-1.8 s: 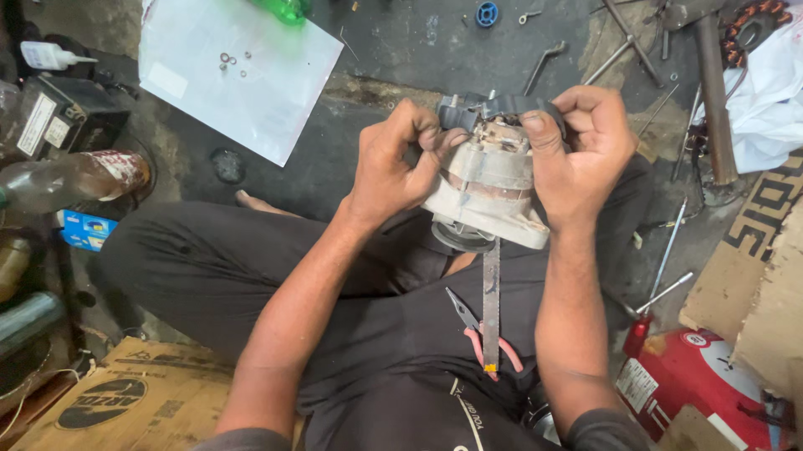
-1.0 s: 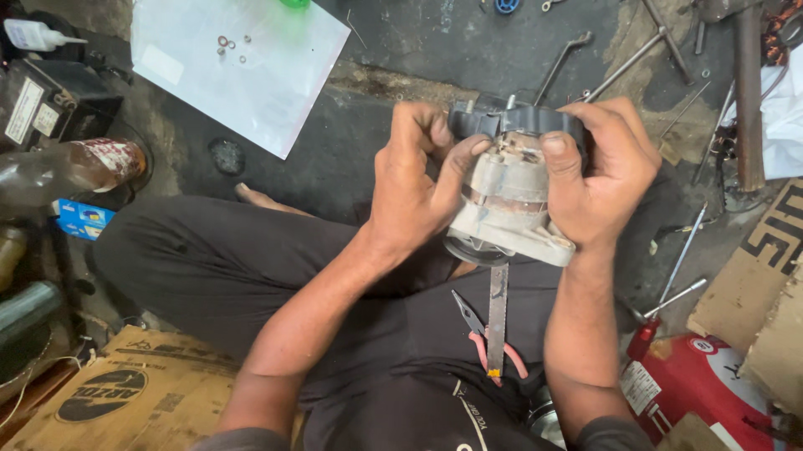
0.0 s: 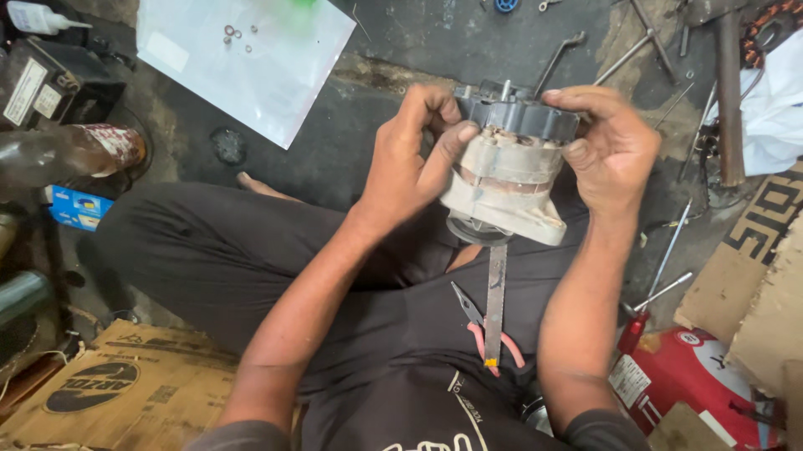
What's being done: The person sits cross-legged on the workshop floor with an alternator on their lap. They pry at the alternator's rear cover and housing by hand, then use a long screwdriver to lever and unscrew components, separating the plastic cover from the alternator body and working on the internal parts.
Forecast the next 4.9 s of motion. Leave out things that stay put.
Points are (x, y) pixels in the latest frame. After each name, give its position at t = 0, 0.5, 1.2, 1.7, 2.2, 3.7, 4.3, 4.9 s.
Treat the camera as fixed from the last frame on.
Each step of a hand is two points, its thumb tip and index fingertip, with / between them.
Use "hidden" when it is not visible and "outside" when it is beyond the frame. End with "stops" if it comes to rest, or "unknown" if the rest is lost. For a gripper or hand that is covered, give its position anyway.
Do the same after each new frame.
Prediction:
left hand: (473, 129)/(447, 113) (474, 120)/(443, 117) (472, 116)/(439, 110) (463, 128)/(428, 126) (461, 119)/(440, 122) (503, 124)/(465, 120) (493, 148)/(462, 142) (485, 157)/(450, 154)
right hand: (565, 145)/(565, 97) (586, 128)/(573, 92) (577, 110)/(574, 87) (584, 114)/(565, 90) (629, 137)/(571, 111) (553, 119)/(553, 68) (535, 101)/(536, 68) (542, 106)/(538, 57)

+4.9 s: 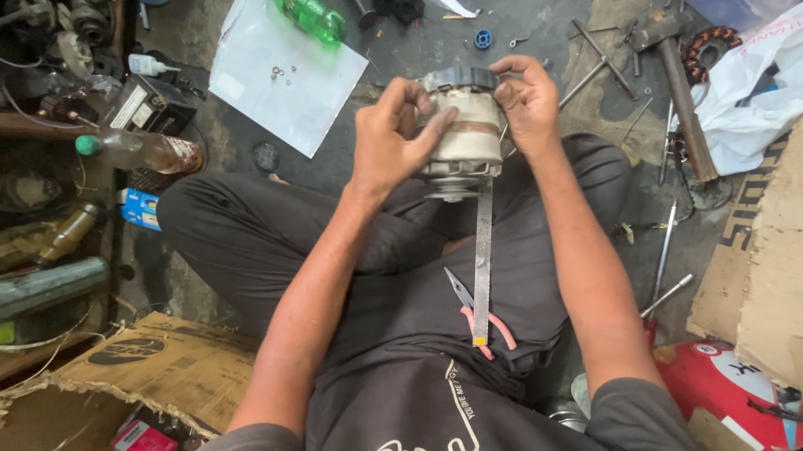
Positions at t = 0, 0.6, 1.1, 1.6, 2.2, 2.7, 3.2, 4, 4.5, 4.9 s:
silver alternator with black rear cover: (460, 132) (456, 162) (470, 144) (476, 141) (477, 140) (481, 138) (488, 138) (475, 150) (474, 147) (476, 144)
long red-handled screwdriver: (659, 277) (659, 277) (659, 277) (659, 277) (659, 277) (659, 277) (659, 277) (742, 299) (658, 224) (640, 217)
left hand: (449, 112)/(422, 110) (426, 132)/(406, 140) (459, 105)/(430, 95) (506, 139)/(434, 84) (501, 146)/(449, 52) (503, 143)/(469, 58) (492, 102)/(473, 66) (497, 115)/(470, 62) (481, 108)/(473, 67) (483, 107)/(474, 65)
right hand: (494, 81)/(493, 55) (481, 127)/(529, 99) (519, 98)/(528, 72) (511, 115)/(515, 76) (505, 113)/(532, 82) (584, 132)/(591, 129) (614, 249)/(614, 245) (714, 343)/(758, 334) (707, 303)/(682, 250) (683, 286)/(663, 234)

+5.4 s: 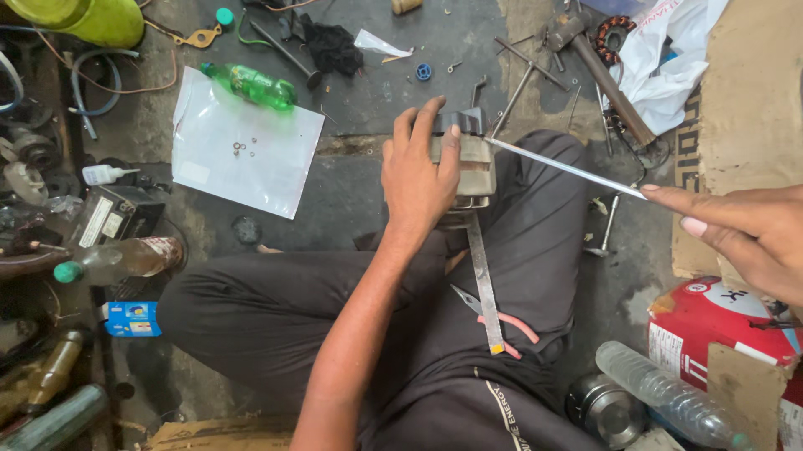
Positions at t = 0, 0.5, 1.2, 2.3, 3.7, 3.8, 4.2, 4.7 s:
long red-handled screwdriver: (625, 189) (582, 226) (519, 242) (570, 232) (535, 230) (534, 229) (521, 227) (511, 237)
left hand: (454, 134)/(439, 100) (459, 136)/(440, 91) (463, 138)/(443, 95) (457, 129)/(450, 93) (462, 140)/(430, 104) (471, 148)/(432, 109) (479, 155)/(391, 97) (474, 155)/(402, 91)
right hand: (686, 220)/(654, 193) (611, 256)/(590, 230) (531, 279)/(519, 248) (589, 260)/(570, 230) (542, 249)/(533, 228) (545, 251)/(532, 230) (530, 250)/(522, 219) (528, 252)/(507, 218)

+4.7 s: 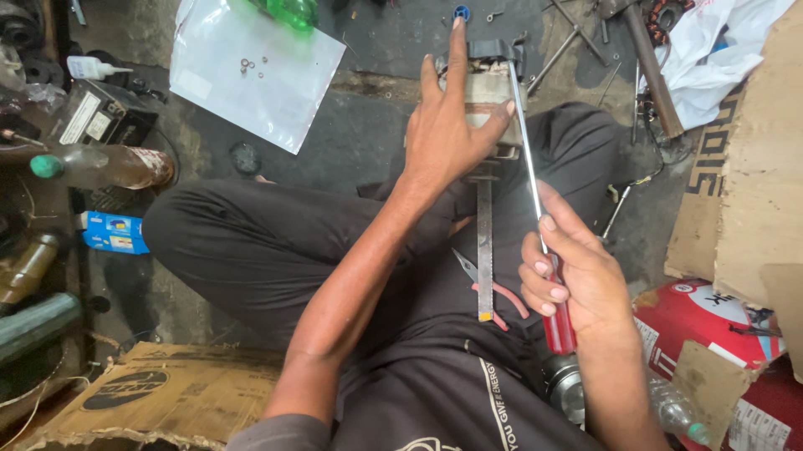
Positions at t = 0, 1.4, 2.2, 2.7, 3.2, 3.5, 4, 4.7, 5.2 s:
silver alternator with black rear cover: (478, 106) (499, 101) (505, 108) (501, 107) (493, 104) (490, 114) (487, 132) (487, 120) (479, 126)
long red-handled screwdriver: (537, 203) (579, 203) (542, 210) (532, 205) (628, 236) (617, 174) stops
left hand: (510, 111)/(448, 21) (511, 122)/(502, 67) (508, 124)/(504, 73) (505, 124)/(505, 71) (500, 121)/(503, 65) (502, 137)/(505, 77) (495, 183)/(500, 134) (479, 168)/(484, 173) (420, 187)/(432, 158)
right hand: (549, 221)/(533, 184) (595, 242)/(585, 214) (551, 236)/(544, 214) (539, 228)/(535, 207) (635, 266)/(636, 255) (650, 211)/(664, 200) (560, 92)/(521, 88) (545, 74)/(524, 72) (517, 90)/(521, 99)

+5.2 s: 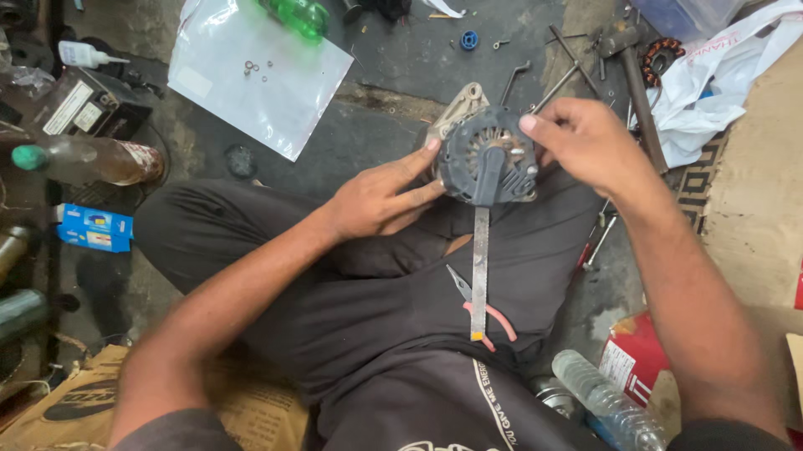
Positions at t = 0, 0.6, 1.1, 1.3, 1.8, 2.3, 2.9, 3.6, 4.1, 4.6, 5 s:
silver alternator with black rear cover: (486, 153) (489, 148) (490, 145) (487, 151) (477, 164) (480, 168) (464, 162) (463, 158) (475, 165) (481, 167) (480, 157)
left hand: (422, 207)/(439, 181) (478, 203)/(474, 94) (473, 203)/(471, 90) (462, 204)/(463, 67) (465, 211)/(477, 99) (454, 209)/(482, 133) (470, 210)/(451, 106) (448, 191)/(459, 123) (445, 194)/(453, 146) (444, 193)/(456, 148) (449, 197)/(472, 116)
right hand: (525, 122)/(528, 130) (504, 82)/(520, 102) (515, 105)/(522, 104) (521, 124)/(535, 126) (450, 117)/(463, 106) (456, 146)/(471, 119) (426, 133)/(442, 120) (432, 142)/(442, 129) (434, 149)/(447, 134) (449, 142)/(457, 129) (455, 128)/(468, 111)

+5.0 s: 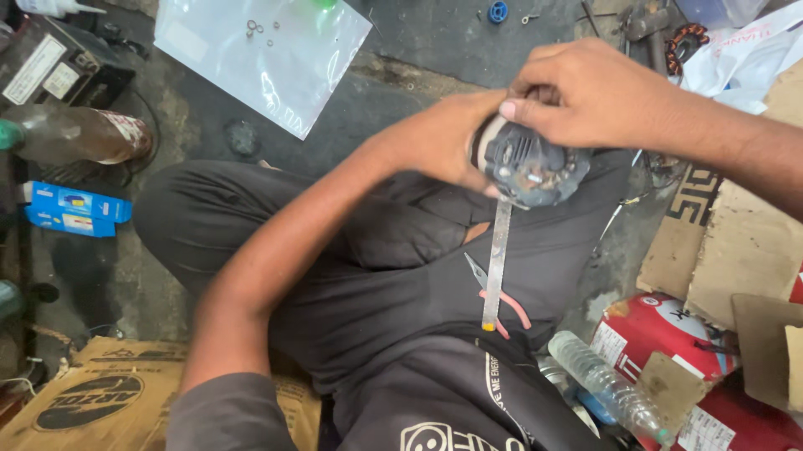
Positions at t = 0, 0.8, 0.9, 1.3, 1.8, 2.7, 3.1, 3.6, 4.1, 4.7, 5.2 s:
left hand: (492, 193)/(526, 107) (497, 194)/(526, 93) (499, 194)/(527, 90) (491, 199)/(519, 117) (496, 196)/(523, 100) (490, 199)/(514, 120) (501, 198)/(535, 82) (510, 210)/(556, 91) (512, 202)/(537, 73) (502, 198)/(543, 89) (514, 202)/(552, 83)
right hand: (511, 121)/(522, 101) (534, 87)/(532, 86) (537, 78)/(533, 84) (531, 88)/(530, 105) (530, 103)/(530, 94) (537, 92)/(535, 113) (603, 76)/(587, 70) (572, 125)/(572, 119) (533, 209)/(539, 98) (524, 200)/(528, 106) (528, 210)/(585, 82)

